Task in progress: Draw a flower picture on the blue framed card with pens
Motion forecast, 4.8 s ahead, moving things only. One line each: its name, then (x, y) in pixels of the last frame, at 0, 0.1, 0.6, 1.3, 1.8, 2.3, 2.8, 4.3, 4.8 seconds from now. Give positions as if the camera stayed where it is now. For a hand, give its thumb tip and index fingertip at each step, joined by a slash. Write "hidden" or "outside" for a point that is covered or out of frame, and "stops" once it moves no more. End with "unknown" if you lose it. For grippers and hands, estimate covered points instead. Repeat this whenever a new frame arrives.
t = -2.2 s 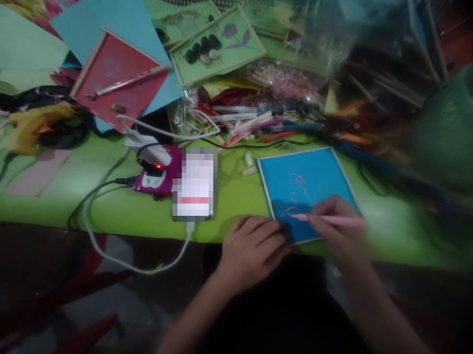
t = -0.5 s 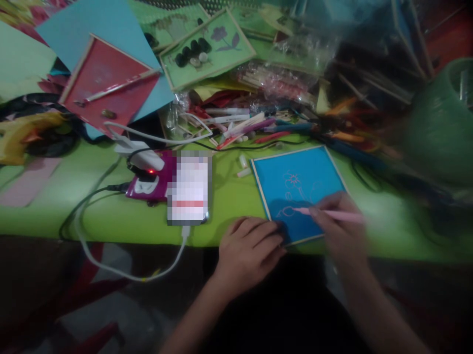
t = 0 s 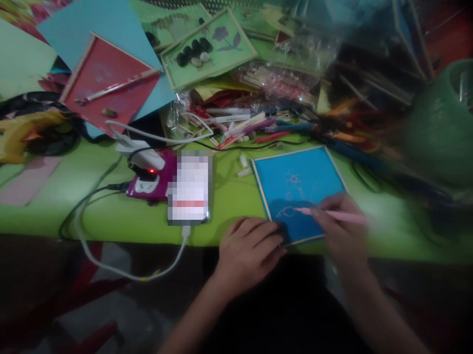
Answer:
pink pen: (330, 214) (334, 214) (338, 216) (343, 218) (347, 202) (328, 195) (325, 203) (318, 201) (319, 196)
right hand: (313, 206)/(319, 213) (315, 206)/(321, 212) (318, 207)/(323, 213) (321, 208)/(328, 214) (334, 199)/(335, 198) (309, 195)/(312, 193) (304, 203)/(313, 206) (300, 198)/(307, 202) (302, 194)/(310, 198)

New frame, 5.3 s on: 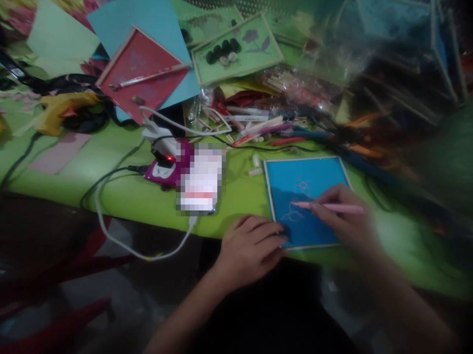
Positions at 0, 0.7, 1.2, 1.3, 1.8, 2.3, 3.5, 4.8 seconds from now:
pink pen: (328, 206) (327, 212) (330, 216) (330, 217) (330, 217) (335, 221) (349, 211) (330, 217)
right hand: (310, 203)/(320, 208) (311, 208)/(317, 214) (311, 212)/(321, 219) (310, 214)/(320, 220) (310, 214)/(320, 222) (313, 218)/(327, 227) (327, 205)/(335, 210) (309, 212)/(319, 217)

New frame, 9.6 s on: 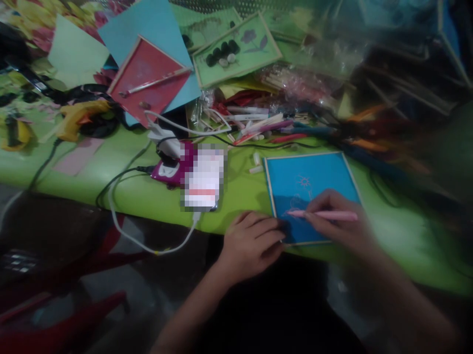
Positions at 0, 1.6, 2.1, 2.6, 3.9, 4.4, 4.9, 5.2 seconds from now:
pink pen: (322, 214) (380, 198) (415, 197) (393, 189) (372, 172) (373, 177) (373, 182) (374, 185)
left hand: (283, 239)/(285, 237) (275, 229)/(284, 225) (274, 201)/(283, 189) (266, 197)/(271, 182) (260, 188)/(271, 173) (257, 188)/(273, 176) (260, 188)/(273, 176) (261, 188)/(274, 178)
right hand: (304, 212)/(312, 217) (362, 193)/(373, 196) (400, 189)/(406, 197) (379, 180)/(376, 185) (360, 168)/(357, 168) unknown

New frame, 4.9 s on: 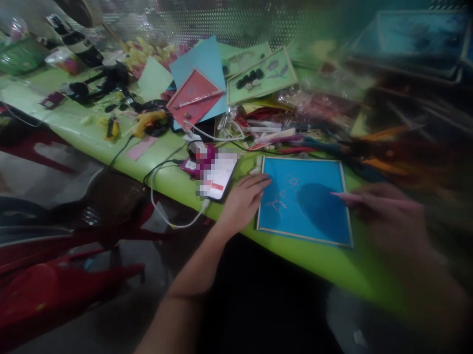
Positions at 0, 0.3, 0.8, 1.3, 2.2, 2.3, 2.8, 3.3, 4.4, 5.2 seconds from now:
pink pen: (372, 201) (372, 204) (370, 202) (374, 201) (372, 209) (375, 211) (369, 212) (367, 214) stops

